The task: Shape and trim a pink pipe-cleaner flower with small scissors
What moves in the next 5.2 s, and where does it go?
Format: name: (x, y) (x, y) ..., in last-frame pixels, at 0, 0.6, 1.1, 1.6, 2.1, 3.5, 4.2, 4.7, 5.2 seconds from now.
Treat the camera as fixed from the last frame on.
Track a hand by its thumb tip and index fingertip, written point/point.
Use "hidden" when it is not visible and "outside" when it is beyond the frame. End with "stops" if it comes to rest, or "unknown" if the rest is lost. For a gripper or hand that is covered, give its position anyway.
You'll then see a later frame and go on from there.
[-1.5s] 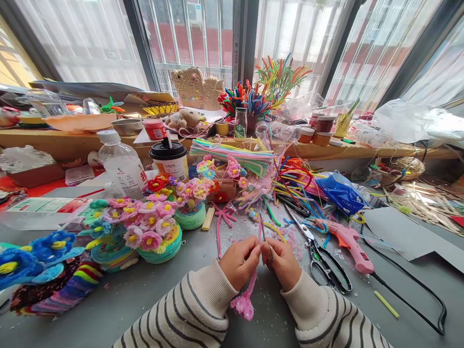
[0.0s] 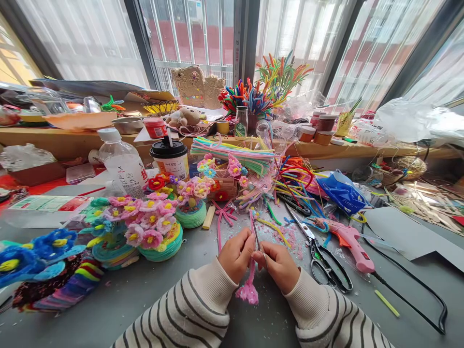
pink pipe-cleaner flower: (250, 283) (248, 286) (248, 285) (249, 289) (246, 281) (243, 284) (260, 266) (251, 244) (256, 243)
left hand: (255, 238)/(253, 251) (257, 240)/(253, 253) (255, 239)/(252, 253) (258, 241)/(253, 255) (251, 234)/(249, 248) (264, 245)/(260, 254) (268, 259)/(270, 260) (253, 234)/(251, 236) (254, 234)/(253, 237)
right hand: (252, 251)/(264, 267) (255, 253)/(261, 268) (256, 253)/(264, 267) (255, 251)/(262, 266) (258, 248)/(264, 265) (261, 238)/(257, 239) (276, 225)/(271, 228) (267, 243)/(260, 251) (264, 242)/(262, 251)

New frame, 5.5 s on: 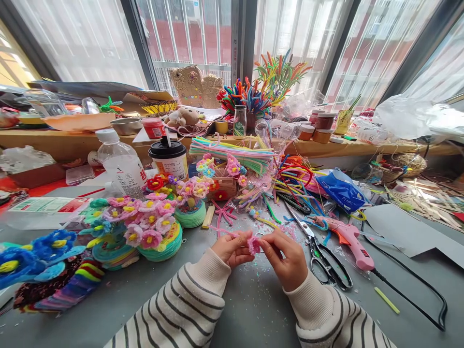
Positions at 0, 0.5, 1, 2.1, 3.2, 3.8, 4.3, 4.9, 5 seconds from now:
pink pipe-cleaner flower: (253, 244) (252, 240) (253, 240) (256, 242) (264, 240) (257, 236) (242, 239) (254, 245) (255, 246)
left hand: (252, 232)/(251, 238) (256, 235)/(250, 238) (257, 239)/(258, 233) (262, 242)/(262, 239) (265, 244)/(268, 250) (259, 239)/(253, 233) (239, 223)/(234, 217) (265, 249)/(254, 228) (266, 251)/(253, 226)
right hand: (262, 242)/(258, 249) (260, 246)/(255, 233) (262, 244)/(258, 241) (266, 245)/(262, 245) (273, 227)/(264, 238) (270, 228)/(260, 234) (255, 246)/(250, 235) (262, 247)/(259, 244) (262, 244)/(260, 245)

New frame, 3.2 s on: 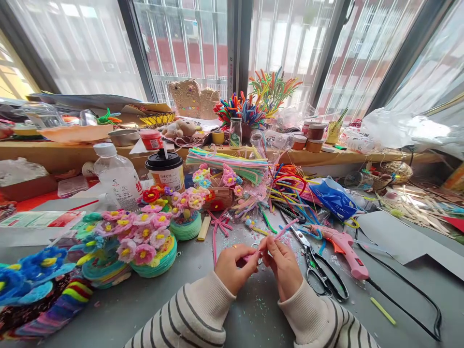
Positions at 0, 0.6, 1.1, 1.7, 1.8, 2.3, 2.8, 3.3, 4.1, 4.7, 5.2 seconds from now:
pink pipe-cleaner flower: (260, 251) (253, 247) (238, 251) (250, 257) (251, 258) (252, 261) (256, 252) (250, 258) (246, 246) (249, 280) (248, 258)
left hand: (260, 255)/(265, 262) (255, 251)/(249, 244) (235, 234)/(230, 228) (261, 261)/(250, 239) (261, 263)/(249, 237) (256, 258)/(246, 239) (254, 256)/(244, 234) (259, 267)/(262, 250) (268, 240)/(264, 256) (252, 226)/(248, 245) (261, 235)/(260, 250)
right hand: (269, 238)/(260, 249) (265, 239)/(256, 245) (250, 258)/(246, 247) (257, 259)/(255, 256) (257, 256)/(256, 257) (260, 253)/(261, 259) (272, 246)/(259, 249) (259, 255)/(251, 259) (254, 260)/(246, 262) (245, 268)/(251, 298) (247, 263)/(249, 292)

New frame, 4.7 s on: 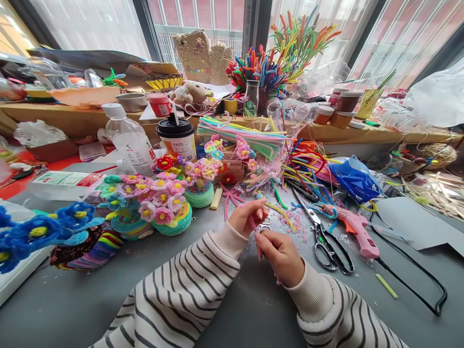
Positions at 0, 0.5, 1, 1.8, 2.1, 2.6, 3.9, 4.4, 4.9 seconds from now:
pink pipe-cleaner flower: (260, 247) (259, 228) (257, 232) (258, 235) (251, 213) (254, 221) (243, 199) (244, 202) (246, 205)
small silver scissors: (262, 225) (262, 225) (262, 225) (262, 225) (262, 225) (262, 225) (262, 225) (263, 236) (266, 239)
left hand: (265, 200)/(260, 217) (274, 209)/(272, 223) (268, 200)/(261, 225) (266, 199)/(259, 223) (268, 205)/(267, 223) (281, 216)/(278, 240) (253, 195)/(252, 202) (253, 195)/(252, 203) (257, 201)/(252, 206)
right hand: (256, 237)/(260, 261) (258, 233)/(259, 257) (254, 238)/(257, 263) (254, 239)/(257, 264) (256, 235)/(256, 248) (250, 239)/(253, 247) (267, 230)/(266, 226) (274, 233)/(274, 231) (277, 235)/(275, 232)

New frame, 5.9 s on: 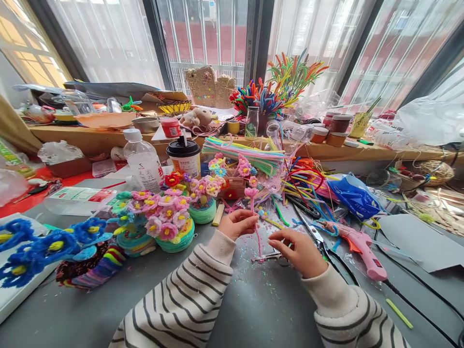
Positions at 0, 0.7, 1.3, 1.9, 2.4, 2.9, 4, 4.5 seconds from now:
pink pipe-cleaner flower: (253, 207) (250, 205) (242, 201) (241, 200) (241, 200) (241, 200) (238, 202) (236, 201)
small silver scissors: (270, 257) (276, 253) (265, 256) (263, 267) (262, 268) (261, 270) (260, 263) (261, 264)
left hand: (260, 218)/(256, 216) (255, 214)/(251, 211) (250, 208)/(243, 207) (249, 207)/(243, 205) (248, 207)/(243, 205) (248, 207)/(243, 205) (246, 206)/(239, 204) (243, 204)/(236, 203)
right hand: (272, 243)/(269, 243) (289, 261)/(288, 263) (261, 265)/(262, 282) (267, 287)/(262, 299) (264, 286)/(261, 301) (262, 284)/(260, 301) (257, 275)/(262, 298) (256, 272)/(264, 295)

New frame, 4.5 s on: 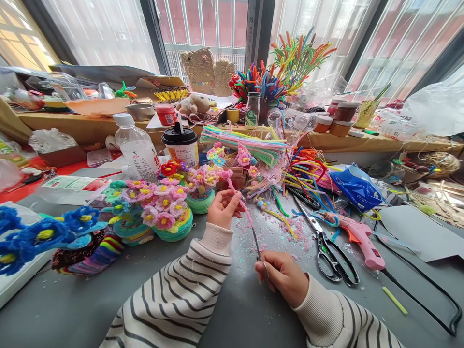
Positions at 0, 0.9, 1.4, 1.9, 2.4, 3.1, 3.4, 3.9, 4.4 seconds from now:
left hand: (242, 194)/(235, 193) (250, 198)/(243, 196) (249, 199)/(242, 197) (246, 196)/(239, 196) (244, 195)/(237, 194) (250, 199)/(243, 197) (251, 200)/(244, 199) (250, 199)/(242, 197) (248, 196)/(239, 195)
right hand: (254, 261)/(262, 283) (259, 268)/(261, 284) (255, 267)/(265, 279) (255, 260)/(268, 277) (258, 254)/(265, 273) (262, 274)/(259, 283) (261, 273)/(261, 285) (259, 268)/(268, 281) (258, 264)/(269, 279)

